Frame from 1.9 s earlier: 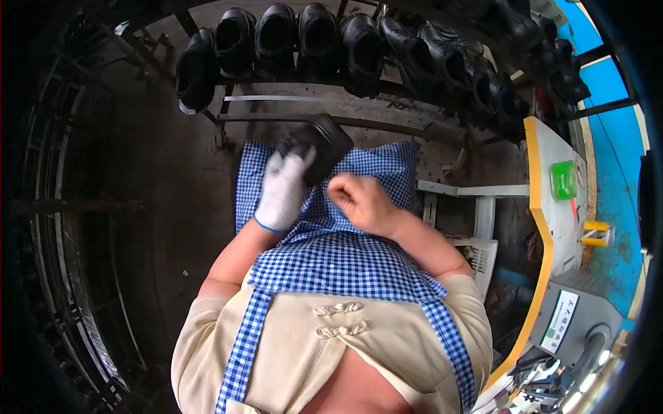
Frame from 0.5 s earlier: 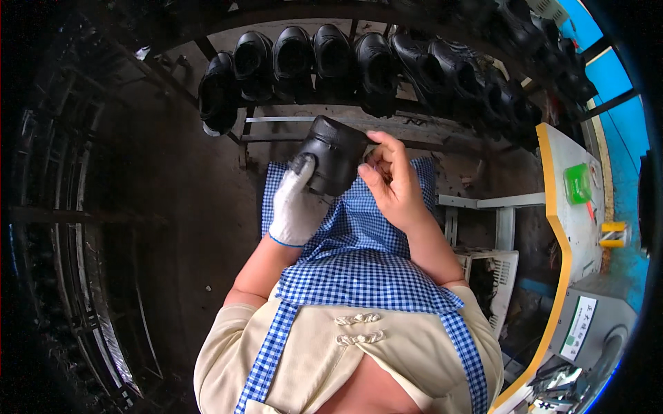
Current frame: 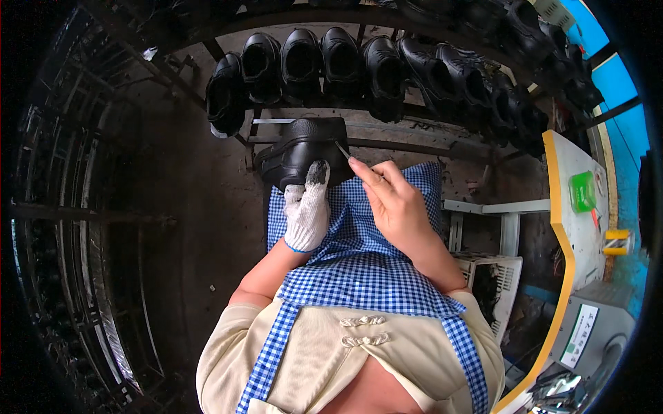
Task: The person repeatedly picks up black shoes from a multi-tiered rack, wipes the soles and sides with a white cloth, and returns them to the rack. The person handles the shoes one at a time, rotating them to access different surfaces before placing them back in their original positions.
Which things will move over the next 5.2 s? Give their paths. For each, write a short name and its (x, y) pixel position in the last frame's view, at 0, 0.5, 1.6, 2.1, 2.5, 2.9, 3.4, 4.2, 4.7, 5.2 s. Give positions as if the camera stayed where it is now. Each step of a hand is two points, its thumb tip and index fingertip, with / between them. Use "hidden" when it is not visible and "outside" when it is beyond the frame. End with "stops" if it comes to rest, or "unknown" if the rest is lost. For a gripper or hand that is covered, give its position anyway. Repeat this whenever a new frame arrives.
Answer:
black leather shoe: (306, 155) (300, 158) (326, 160) (340, 160) (369, 172) (360, 193) (363, 189) (353, 182) (354, 168) (336, 14)
small metal trimming blade: (345, 153) (341, 153) (404, 159) hidden hidden hidden hidden hidden hidden hidden
left hand: (330, 188)/(317, 155) (323, 171)/(320, 158) (367, 203)/(368, 190) (372, 242)/(377, 218) (299, 173)/(269, 127) (319, 196)/(305, 135) (303, 168)/(292, 127) (310, 180)/(294, 125) (316, 178)/(268, 112) (351, 182)/(334, 151)
right hand: (362, 187)/(352, 160) (357, 188)/(348, 160) (384, 169)/(388, 146) (388, 192)/(371, 183) (388, 206)/(379, 193) (393, 226)/(395, 206) (438, 208)/(411, 208) (399, 224)/(406, 200) (408, 210)/(386, 196) (368, 132)/(349, 114)

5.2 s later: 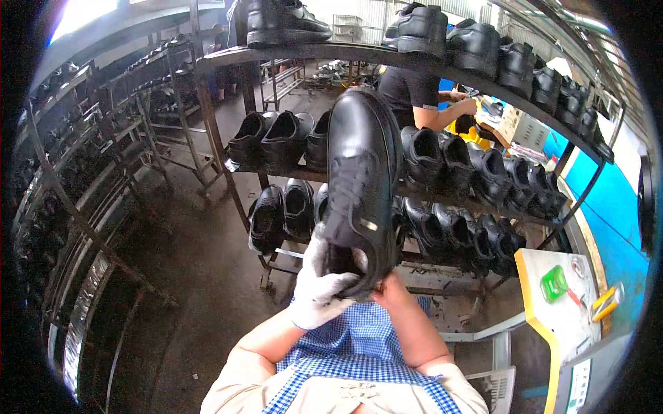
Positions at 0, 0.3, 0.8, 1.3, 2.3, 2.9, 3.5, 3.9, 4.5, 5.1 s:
black leather shoe: (363, 186) (320, 75) (365, 21) (367, 28) stops
black leather shoe: (282, 23) (282, 23) (282, 23) (290, 17) (372, 289) (353, 305) (362, 292) (376, 291) (386, 284) (360, 304)
small metal trimming blade: hidden (376, 282) (390, 296) (394, 297) (410, 274) (383, 293) hidden hidden (440, 264) hidden
left hand: (363, 291)/(357, 272) (321, 155)/(306, 136) (343, 22)/outside (283, 39)/(243, 19) (343, 341)/(342, 316) (348, 290)/(341, 259) (306, 263)/(324, 262) (343, 316)/(355, 323) (329, 301)/(344, 307) (306, 289)/(301, 256)
right hand: (373, 268)/(362, 256) (357, 294)/(349, 268) (382, 303)/(364, 303) (383, 304)/(369, 307) (384, 288)/(385, 274) (362, 316)/(368, 287) (374, 326)/(405, 281) (379, 298)/(406, 267) (410, 282)/(424, 261) (404, 331)/(410, 296)

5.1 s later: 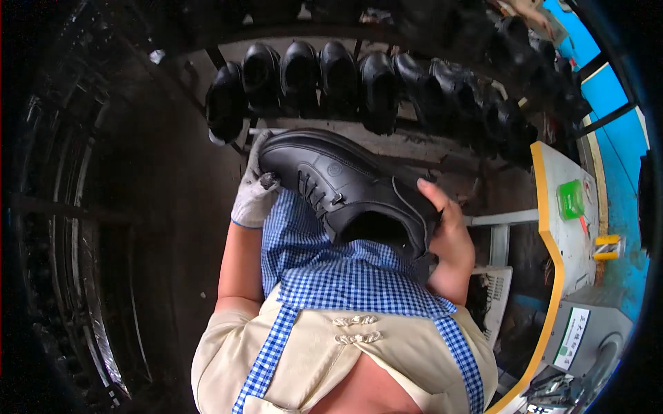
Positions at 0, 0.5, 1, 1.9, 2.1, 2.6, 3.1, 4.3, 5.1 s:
black leather shoe: (350, 191) (330, 110) hidden hidden hidden hidden hidden hidden hidden
black leather shoe: hidden hidden hidden hidden hidden hidden (260, 127) (343, 194) (346, 197)
left hand: (276, 179)/(269, 133) (357, 261)/(317, 160) outside unknown
right hand: (409, 228)/(418, 185) (394, 165)/(392, 130) (336, 200)/(357, 155) (353, 204)/(359, 184) (344, 209)/(345, 195) (352, 198)/(348, 194) (321, 213)/(312, 179) (396, 214)/(377, 218) (411, 238)/(417, 172)

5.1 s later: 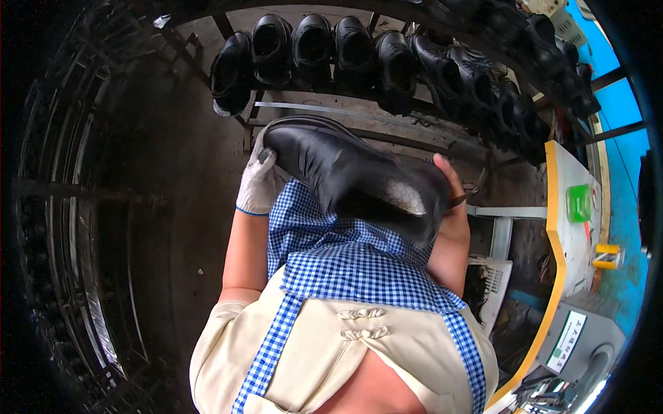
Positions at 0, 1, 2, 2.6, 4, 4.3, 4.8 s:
black leather shoe: (357, 178) (353, 127) hidden hidden hidden hidden hidden
small metal trimming blade: (463, 198) (451, 173) (400, 185) (402, 185) (392, 161) (401, 181) (390, 179)
left hand: (275, 152)/(278, 126) (282, 173)/(253, 137) unknown
right hand: (425, 226)/(433, 156) (392, 198)/(406, 149) (372, 188)/(390, 155) (380, 188)/(391, 162) (384, 161)/(388, 156) (392, 183)/(394, 179) (389, 187)/(391, 182)

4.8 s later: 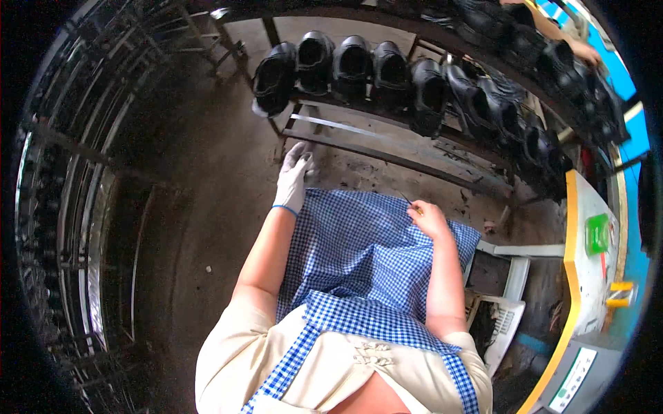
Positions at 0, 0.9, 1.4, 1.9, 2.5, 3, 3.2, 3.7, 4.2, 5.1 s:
left hand: (308, 159)/(304, 147) (264, 112)/(259, 113) (263, 118)/(264, 115) (270, 111)/(276, 112) (306, 87)/(300, 90) (297, 88)/(300, 93) (306, 88)/(307, 95) (382, 108)/(373, 104) (371, 108)/(371, 115) (415, 130)/(408, 126)

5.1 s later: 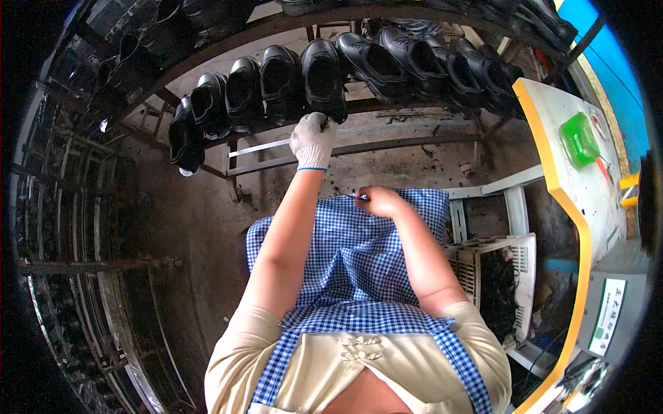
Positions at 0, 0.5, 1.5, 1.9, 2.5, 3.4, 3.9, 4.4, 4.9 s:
small metal trimming blade: (355, 197) (357, 197) (364, 177) hidden hidden (315, 254) (452, 214) (588, 157) (585, 160)
left hand: (330, 122)/(323, 121) (319, 124)/(320, 128) (289, 186)/(290, 183) (285, 183)/(287, 180) (284, 187)/(288, 181) (297, 261)/(305, 249) (278, 242)/(285, 241) (279, 205)/(285, 209) (291, 178)/(297, 180)
right hand: (355, 205)/(358, 197) (355, 205)/(358, 197) (355, 178)/(363, 183) (358, 174)/(364, 181) (363, 179)/(368, 185) (315, 260)/(322, 253) (347, 242)/(351, 237) (576, 162)/(591, 156) (581, 166)/(589, 167)

